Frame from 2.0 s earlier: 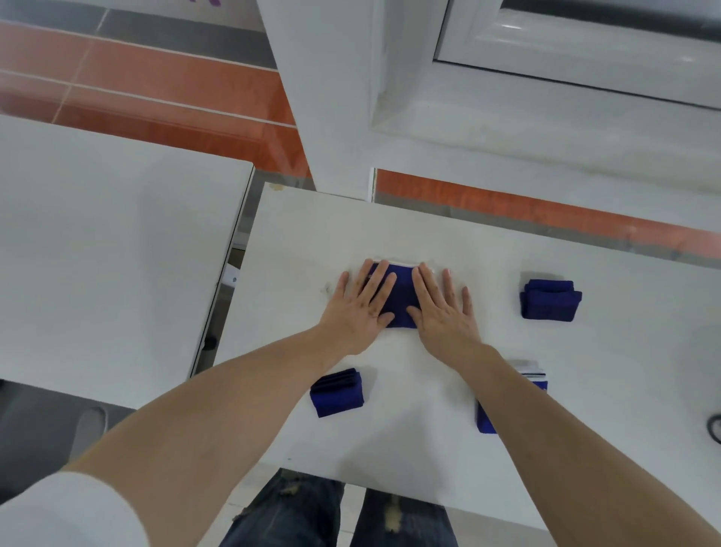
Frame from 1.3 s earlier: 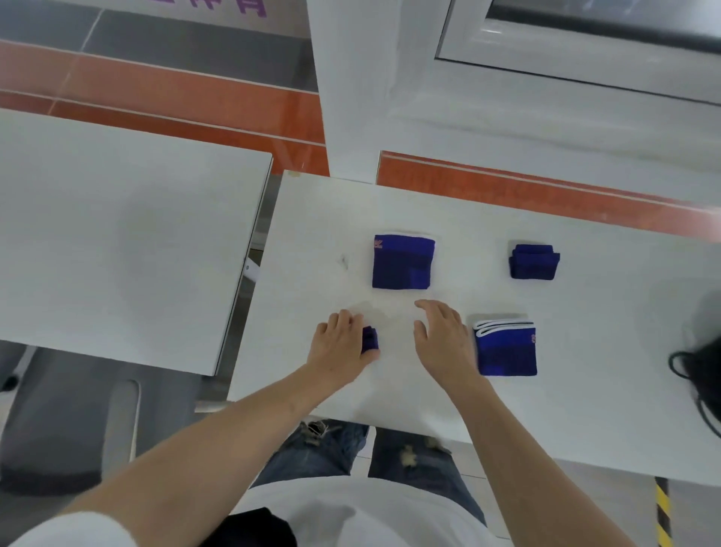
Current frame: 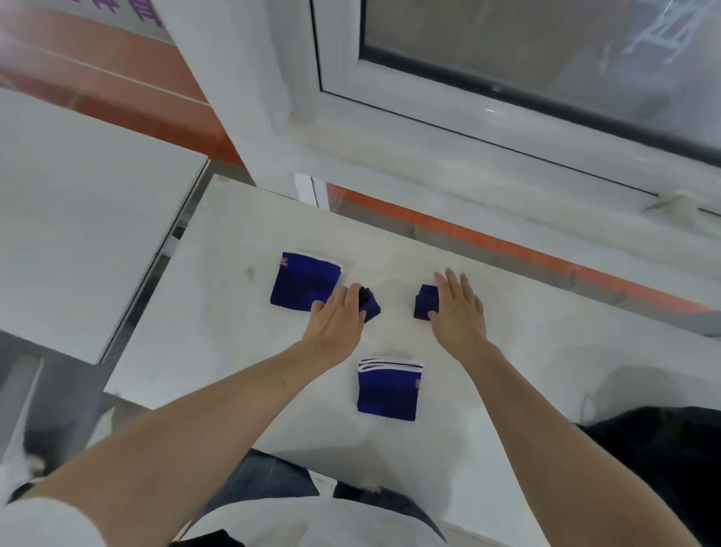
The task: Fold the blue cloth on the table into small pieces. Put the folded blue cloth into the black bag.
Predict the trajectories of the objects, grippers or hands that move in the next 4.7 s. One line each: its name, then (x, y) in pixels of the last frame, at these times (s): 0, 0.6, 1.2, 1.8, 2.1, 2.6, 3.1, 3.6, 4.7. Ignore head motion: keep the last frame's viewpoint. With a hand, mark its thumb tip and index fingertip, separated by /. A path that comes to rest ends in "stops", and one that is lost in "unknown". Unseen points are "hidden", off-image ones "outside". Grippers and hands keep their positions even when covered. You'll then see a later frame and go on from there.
small folded blue cloth: (364, 303) (361, 318) (496, 376) outside outside hidden hidden hidden hidden
small folded blue cloth: (430, 302) (433, 329) (608, 482) outside outside outside hidden hidden hidden
left hand: (360, 307)/(357, 293) (354, 317)/(351, 298) (485, 375)/(485, 332) outside outside (703, 486)/(700, 471) (675, 480)/(666, 472) (719, 490)/(710, 467) (361, 484)/(350, 445)
right hand: (433, 314)/(440, 277) (430, 345)/(440, 323) (584, 479)/(603, 458) outside outside outside outside outside (454, 487)/(446, 459)

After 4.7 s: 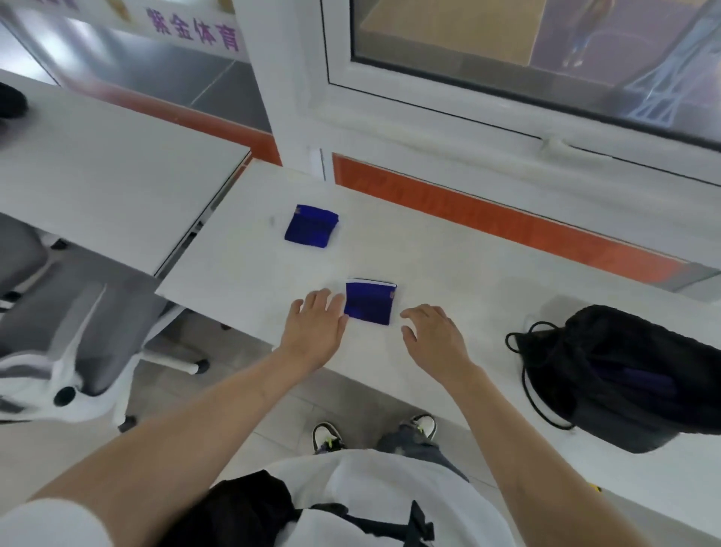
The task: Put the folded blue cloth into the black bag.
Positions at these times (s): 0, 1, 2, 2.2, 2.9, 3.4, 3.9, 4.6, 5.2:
folded blue cloth with white edge: (311, 226) (311, 226) (318, 237) (318, 243) (426, 299) (552, 367) (663, 350) (648, 348) (647, 353)
folded blue cloth with white edge: (370, 301) (363, 296) (354, 289) (358, 282) (463, 331) (628, 407) outside outside (717, 385)
left hand: (340, 315)/(335, 298) (305, 272)/(298, 256) (316, 238)/(310, 218) (317, 245)/(312, 225) (422, 277)/(424, 276) (544, 337)/(538, 341) (658, 320)/(653, 315) (628, 335)/(631, 334) (622, 345)/(636, 349)
right hand: (408, 326)/(405, 314) (369, 295)/(374, 268) (362, 288)/(372, 280) (368, 284)/(375, 278) (485, 336)/(492, 329) (661, 419)/(658, 402) outside outside/(719, 362) (685, 373)/(674, 373)

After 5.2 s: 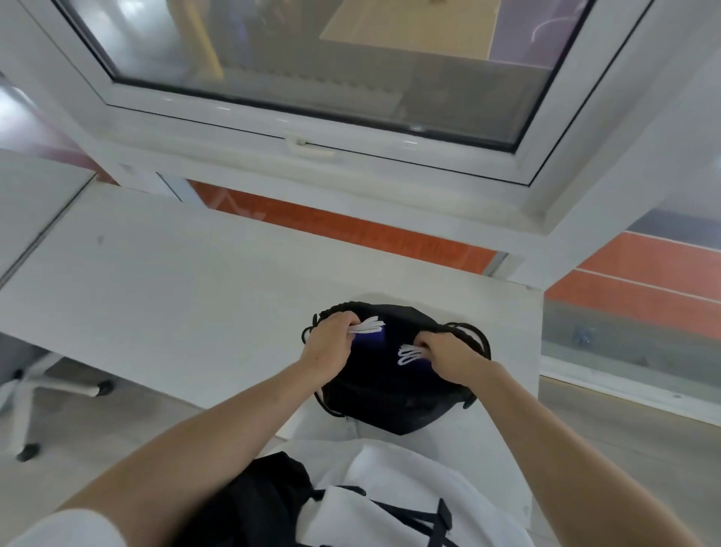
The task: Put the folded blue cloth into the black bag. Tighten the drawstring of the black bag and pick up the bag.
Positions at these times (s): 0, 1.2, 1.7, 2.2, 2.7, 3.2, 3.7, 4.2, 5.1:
black drawstring bag: (392, 370) (399, 368) (396, 368) (392, 366) (401, 306) (392, 316) (392, 323) (391, 323) (393, 312)
left hand: (347, 330)/(359, 333) (330, 307)/(326, 322) (333, 312)/(327, 325) (329, 304)/(324, 319) (317, 238)/(327, 242) (288, 242)/(300, 259) (330, 285)/(331, 290) (312, 305)/(319, 299) (318, 252)/(322, 273)
right hand: (427, 351)/(419, 352) (391, 346)/(385, 341) (401, 340)/(395, 330) (472, 353)/(471, 367) (507, 273)/(496, 285) (493, 338)/(496, 345) (487, 336)/(491, 341) (479, 343)/(474, 335) (527, 309)/(516, 324)

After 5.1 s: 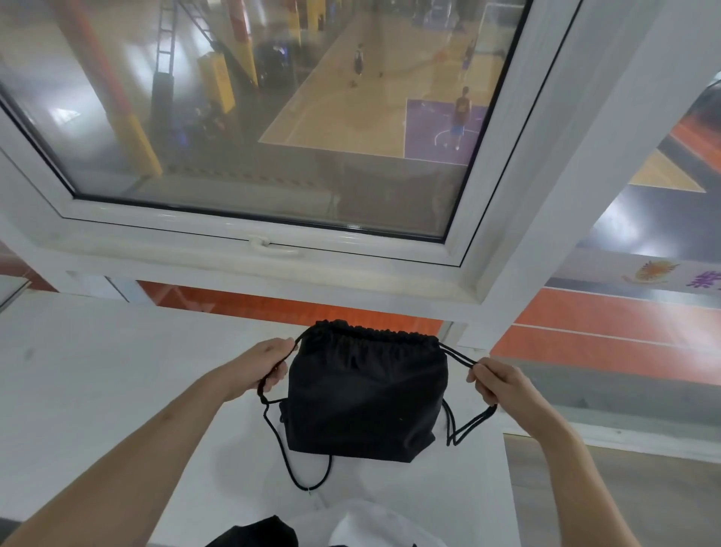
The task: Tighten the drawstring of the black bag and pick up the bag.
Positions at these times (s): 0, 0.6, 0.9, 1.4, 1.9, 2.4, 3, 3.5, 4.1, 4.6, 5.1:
black drawstring bag: (364, 390) (361, 399) (360, 399) (359, 397) (356, 396) (332, 402) (297, 425) outside hidden hidden hidden
left hand: (293, 341)/(296, 361) (288, 352)/(289, 373) (292, 337)/(291, 362) (232, 318)/(232, 338) (248, 354)/(234, 377) (257, 385)/(239, 408) (199, 445)/(202, 473) outside unknown
right hand: (480, 370)/(474, 385) (437, 376)/(442, 385) (434, 352)/(438, 374) (492, 371)/(492, 390) (427, 366)/(432, 353) (344, 361)/(353, 332) (292, 384)/(286, 358) outside unknown

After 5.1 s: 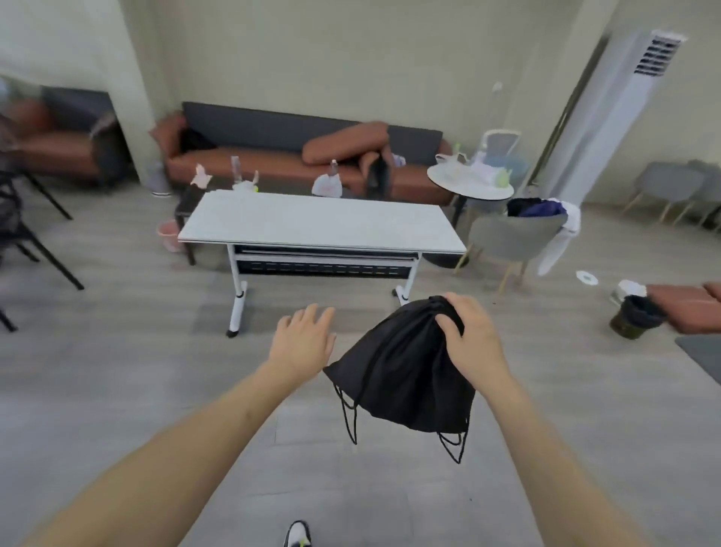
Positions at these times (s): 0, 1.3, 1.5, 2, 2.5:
black drawstring bag: (406, 368) (402, 125) (394, 128) (377, 151) (368, 190)
left hand: (331, 335)/(329, 314) (370, 138)/(365, 134) (366, 137)/(361, 134) (355, 156)/(350, 154) (352, 174)/(346, 171)
right hand: (443, 316)/(440, 302) (417, 90)/(416, 83) (406, 96)/(405, 90) (387, 129)/(385, 126) (373, 178)/(371, 176)

